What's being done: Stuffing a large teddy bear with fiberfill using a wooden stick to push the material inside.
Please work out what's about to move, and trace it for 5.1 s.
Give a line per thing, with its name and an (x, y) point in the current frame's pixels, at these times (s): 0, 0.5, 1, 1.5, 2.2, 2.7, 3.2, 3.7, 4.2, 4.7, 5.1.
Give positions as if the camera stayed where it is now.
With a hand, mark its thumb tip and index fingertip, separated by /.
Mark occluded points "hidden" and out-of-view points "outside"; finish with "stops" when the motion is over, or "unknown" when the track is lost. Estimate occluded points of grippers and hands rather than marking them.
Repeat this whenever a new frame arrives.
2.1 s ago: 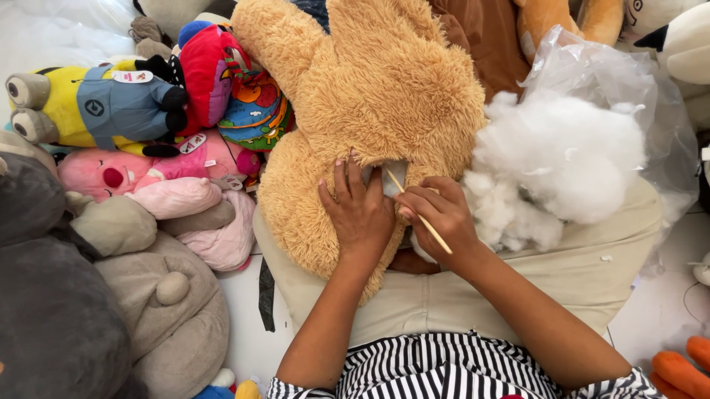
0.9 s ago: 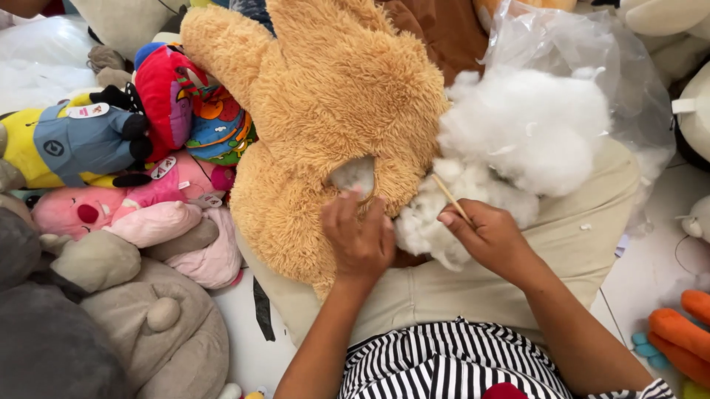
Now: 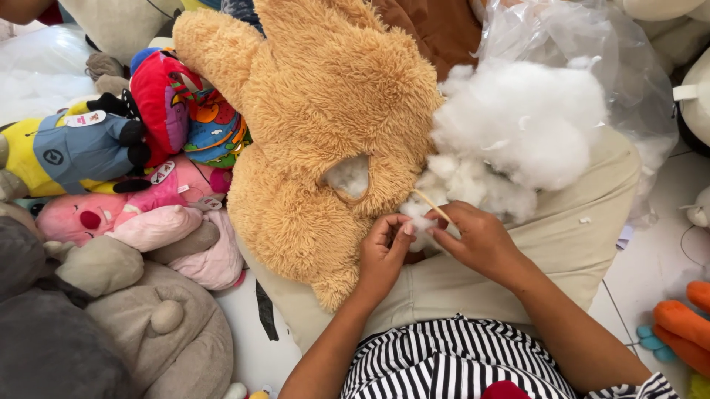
thin wooden stick: (437, 209) (448, 203) (435, 168) (405, 155) (387, 183) (380, 191) (383, 192) (386, 188) (384, 195) (387, 191) (385, 189)
small clump of white fiberfill: (449, 197) (449, 198) (435, 219) (393, 221) stops
left hand: (408, 225)/(411, 221) (421, 230)/(414, 213) (434, 233)/(432, 212) (328, 205)/(322, 191) (331, 207)/(334, 187) stops
right hand: (433, 229)/(428, 217) (433, 223)/(430, 217) (409, 192)/(409, 176) (383, 152)/(371, 153) (355, 181)/(357, 181) (349, 186)/(351, 189) (346, 188)/(350, 191) (354, 184)/(362, 188) (349, 189)/(355, 192) (362, 181)/(365, 189) (358, 182)/(361, 187)

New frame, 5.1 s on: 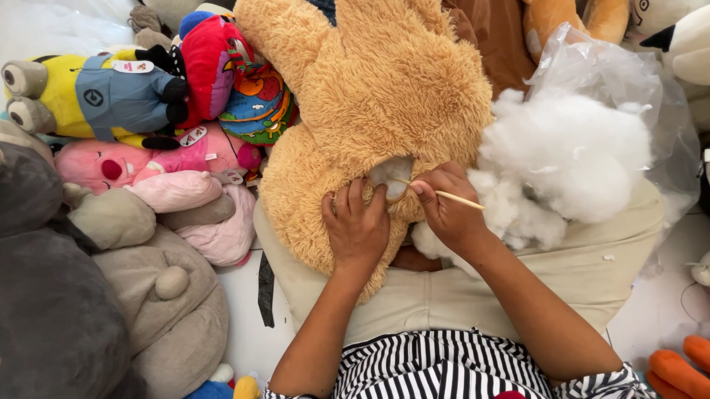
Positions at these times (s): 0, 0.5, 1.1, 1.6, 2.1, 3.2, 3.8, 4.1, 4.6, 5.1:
thin wooden stick: (439, 193) (450, 189) (441, 182) (563, 172) (494, 234) (512, 228) (509, 216) (482, 169) (469, 180) (463, 188)
small clump of white fiberfill: (499, 218) (499, 218) (499, 218) (499, 218) (513, 214) (521, 222) (498, 224) (490, 234) (496, 220) (496, 220)
left hand: (379, 201)/(382, 188) (381, 200)/(382, 187) (382, 200)/(383, 186) (384, 209)/(385, 189) (450, 240)/(448, 229) (484, 230)/(481, 208) (463, 229)/(467, 217) (481, 254)/(474, 222) (382, 205)/(380, 191) (381, 203)/(380, 183)
right hand: (416, 181)/(414, 188) (428, 177)/(421, 182) (417, 174)/(415, 180) (559, 151)/(519, 185) (469, 217)/(463, 219) (485, 219)/(481, 212) (481, 207)/(481, 196) (456, 183)/(456, 168) (450, 150)/(429, 151) (432, 177)/(427, 185)

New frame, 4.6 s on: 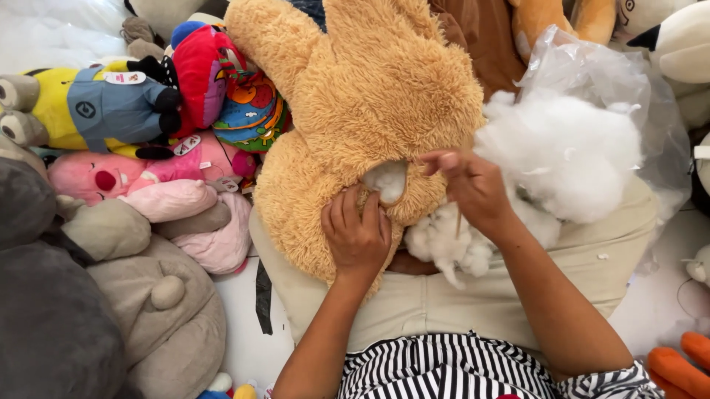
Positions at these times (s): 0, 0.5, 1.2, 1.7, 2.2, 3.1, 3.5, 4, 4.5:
thin wooden stick: (464, 183) (457, 191) (421, 199) (427, 205) (432, 213) (425, 199) (434, 216) (421, 205) (435, 213)
left hand: (378, 210)/(375, 195) (377, 208)/(376, 188) (377, 206)/(377, 179) stops
right hand: (444, 153)/(423, 155) (426, 181)/(422, 189) (397, 184)/(394, 176) (405, 196)/(402, 188) (412, 205)/(408, 200) (404, 184)/(399, 180) (416, 207)/(412, 202) (402, 189)/(399, 184) (417, 202)/(413, 198)

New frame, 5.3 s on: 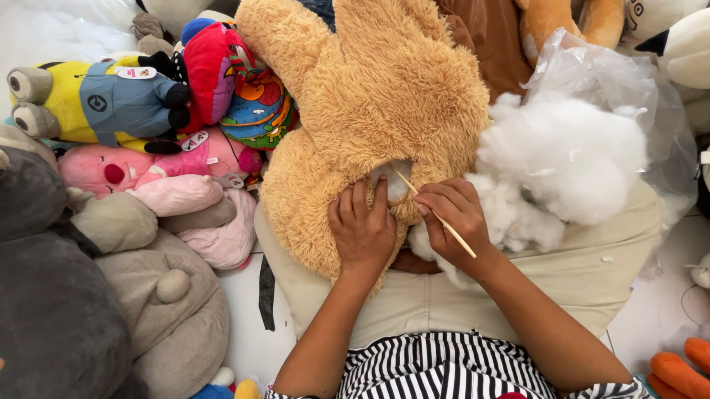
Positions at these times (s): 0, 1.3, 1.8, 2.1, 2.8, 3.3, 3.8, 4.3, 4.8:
thin wooden stick: (435, 213) (544, 184) (475, 213) (474, 209) (507, 198) (490, 205) (501, 220) (502, 227) (512, 223)
small clump of white fiberfill: (499, 222) (499, 222) (493, 224) (501, 218) (528, 213) (524, 216) (525, 217) (525, 214) (535, 213)
left hand: (383, 205)/(383, 180) (385, 207)/(382, 181) (439, 251)/(408, 235) (456, 249)/(432, 220) (471, 213)/(463, 182) (467, 214)/(463, 205) (480, 225)/(474, 208) (487, 232)/(474, 213) (483, 230)/(477, 214)
right hand: (417, 203)/(413, 199) (533, 169)/(501, 177) (464, 232)/(473, 214) (457, 235)/(469, 214) (481, 210)/(500, 187) (475, 221)/(486, 200) (478, 220)/(479, 213) (479, 221)/(477, 219) (484, 222)/(482, 213)

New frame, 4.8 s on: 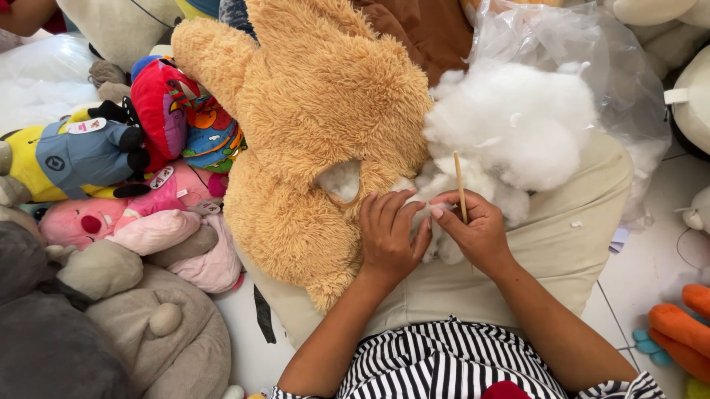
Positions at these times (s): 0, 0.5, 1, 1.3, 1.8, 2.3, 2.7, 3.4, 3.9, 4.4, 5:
thin wooden stick: (463, 205) (471, 199) (398, 160) (346, 161) (426, 148) (378, 187) (372, 200) (375, 208) (377, 205) (364, 221) (466, 216)
small clump of white fiberfill: (442, 203) (435, 213) (380, 232) (380, 232) (380, 232) (380, 232) (380, 232) (380, 232) (380, 232) (380, 232) (420, 217)
left hand: (430, 218)/(422, 204) (425, 211)/(419, 209) (384, 227)/(381, 204) (326, 220)/(326, 205) (326, 217)/(320, 198) (328, 216)/(325, 192) (329, 213)/(324, 196) (331, 214)/(325, 194) (332, 211)/(328, 195) (331, 209)/(329, 197) (375, 231)/(361, 215)
right hand: (435, 208)/(433, 200) (445, 197)/(444, 193) (379, 184)/(376, 170) (348, 186)/(339, 171) (389, 163)/(375, 168) (353, 188)/(348, 190) (346, 200)/(349, 201) (342, 203)/(341, 207) (358, 202)/(353, 201) (339, 217)/(340, 216) (466, 208)/(460, 206)

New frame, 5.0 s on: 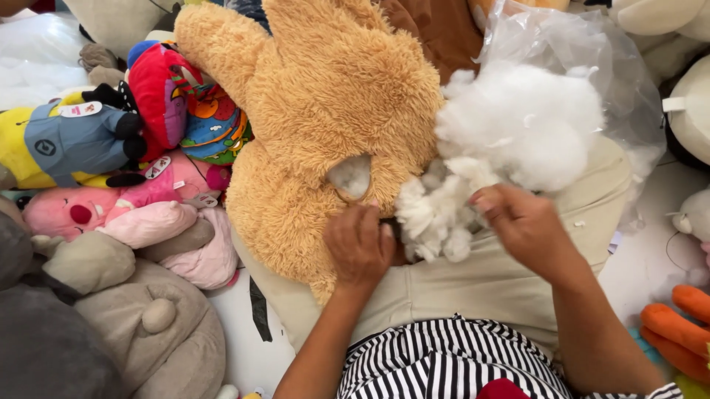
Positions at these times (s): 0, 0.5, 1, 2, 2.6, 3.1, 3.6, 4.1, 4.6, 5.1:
thin wooden stick: (479, 211) (437, 218) (441, 180) (484, 188) (493, 176) (515, 167) (512, 163) (484, 180) (400, 198) (462, 182)
small clump of white fiberfill: (444, 208) (453, 196) (439, 200) (454, 188) (451, 192) (458, 186) (457, 184) (441, 197) (445, 185) (445, 185)
left hand: (386, 225)/(372, 209) (428, 244)/(409, 208) (446, 217)/(419, 182) (454, 213)/(440, 177) (453, 225)/(466, 208) (455, 202)/(471, 183) (451, 206)/(467, 187) (443, 235)/(426, 198) (371, 196)/(366, 195) (346, 195)/(332, 185)
right hand: (481, 202)/(473, 201) (452, 236)/(447, 213) (453, 190)/(436, 165) (481, 200)/(470, 173) (488, 177)/(482, 157) (492, 173)/(489, 165) (488, 173)/(484, 167) (457, 198)/(457, 189) (394, 205)/(390, 196) (442, 183)/(422, 190)

